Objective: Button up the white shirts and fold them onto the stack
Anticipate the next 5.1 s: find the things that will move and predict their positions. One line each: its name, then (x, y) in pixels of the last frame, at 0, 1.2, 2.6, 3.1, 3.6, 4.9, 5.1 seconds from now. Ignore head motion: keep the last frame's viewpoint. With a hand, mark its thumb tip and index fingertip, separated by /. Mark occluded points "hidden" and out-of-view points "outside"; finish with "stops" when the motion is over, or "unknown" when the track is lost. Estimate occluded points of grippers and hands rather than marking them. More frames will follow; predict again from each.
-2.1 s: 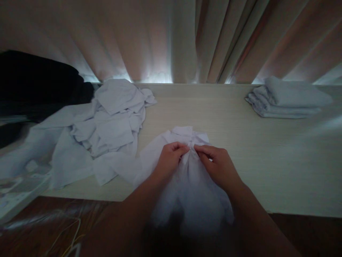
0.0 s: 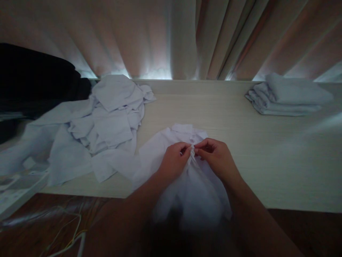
left hand: (191, 148)/(195, 151) (193, 152)/(194, 157) (195, 152)/(194, 156) (195, 152)/(195, 158) (194, 153)/(192, 159) (192, 145)/(191, 152) (194, 147)/(190, 155)
right hand: (194, 150)/(195, 149) (196, 149)/(196, 148) (198, 148)/(199, 149) (199, 149)/(200, 150) (196, 151)/(199, 152) (197, 152)/(198, 157) (199, 152)/(199, 156)

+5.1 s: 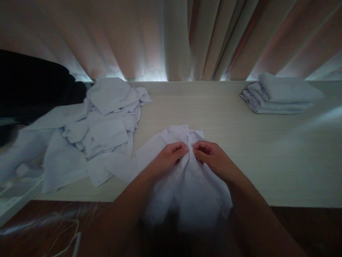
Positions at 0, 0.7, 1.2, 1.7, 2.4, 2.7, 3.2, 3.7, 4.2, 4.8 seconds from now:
left hand: (189, 148)/(186, 156) (190, 148)/(187, 156) (188, 151)/(185, 153) (188, 148)/(184, 151) (183, 142)/(181, 146) (179, 140)/(180, 143) (171, 179)/(167, 182) (170, 179)/(169, 181) (173, 169)/(169, 170) (184, 148)/(178, 150)
right hand: (194, 152)/(195, 157) (195, 155)/(197, 158) (192, 152)/(193, 157) (195, 152)/(196, 156) (192, 155)/(199, 167) (194, 173)/(206, 179) (195, 153)/(201, 161) (195, 152)/(198, 158) (195, 152)/(198, 155) (187, 150)/(187, 149)

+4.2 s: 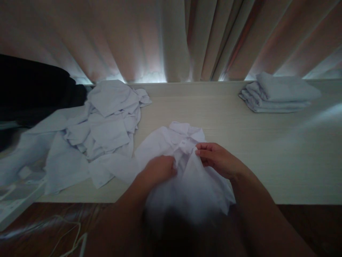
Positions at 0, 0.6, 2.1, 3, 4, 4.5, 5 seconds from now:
left hand: (174, 169)/(170, 171) (184, 148)/(178, 151) (181, 150)/(183, 150) (181, 152)/(186, 150) (183, 152)/(186, 154) (184, 153)/(187, 155) (186, 154)/(188, 157)
right hand: (195, 152)/(198, 155) (187, 150)/(187, 149) (190, 153)/(185, 150) (189, 151)/(186, 150) (189, 150)/(188, 150) (191, 150)/(189, 150) (191, 150)/(191, 150)

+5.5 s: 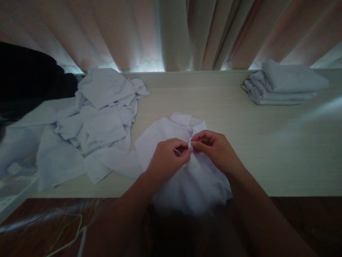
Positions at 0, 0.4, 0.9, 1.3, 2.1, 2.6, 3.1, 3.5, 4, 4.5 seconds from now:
white button-up shirt: (188, 168) (188, 168) (188, 167) (186, 168) (188, 168) (188, 168) (185, 167) (182, 162) stops
left hand: (189, 150)/(190, 151) (187, 150)/(188, 154) (189, 145)/(188, 150) (187, 147)/(185, 155) (189, 150)/(181, 156) (191, 149)/(182, 157) (183, 142)/(178, 149) (170, 126)/(170, 129) (176, 163)/(167, 164) (183, 138)/(178, 146)
right hand: (192, 144)/(193, 142) (192, 146)/(193, 145) (193, 147)/(195, 144) (191, 152)/(195, 147) (194, 154)/(199, 149) (195, 152)/(204, 150) (191, 157)/(196, 156) (192, 151)/(200, 157) (190, 146)/(198, 153) unknown

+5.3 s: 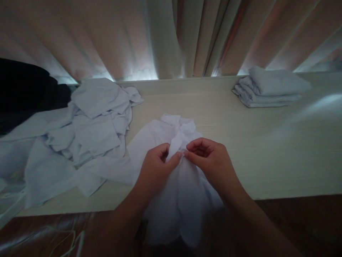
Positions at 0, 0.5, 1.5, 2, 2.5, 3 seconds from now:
left hand: (181, 153)/(176, 161) (178, 150)/(175, 158) (179, 150)/(176, 158) (178, 149)/(174, 157) (178, 147)/(178, 154) (176, 148)/(175, 162)
right hand: (184, 153)/(186, 149) (185, 153)/(183, 147) (183, 149)/(181, 149) (184, 153)/(183, 150) (180, 152)/(179, 150) (180, 152)/(180, 151)

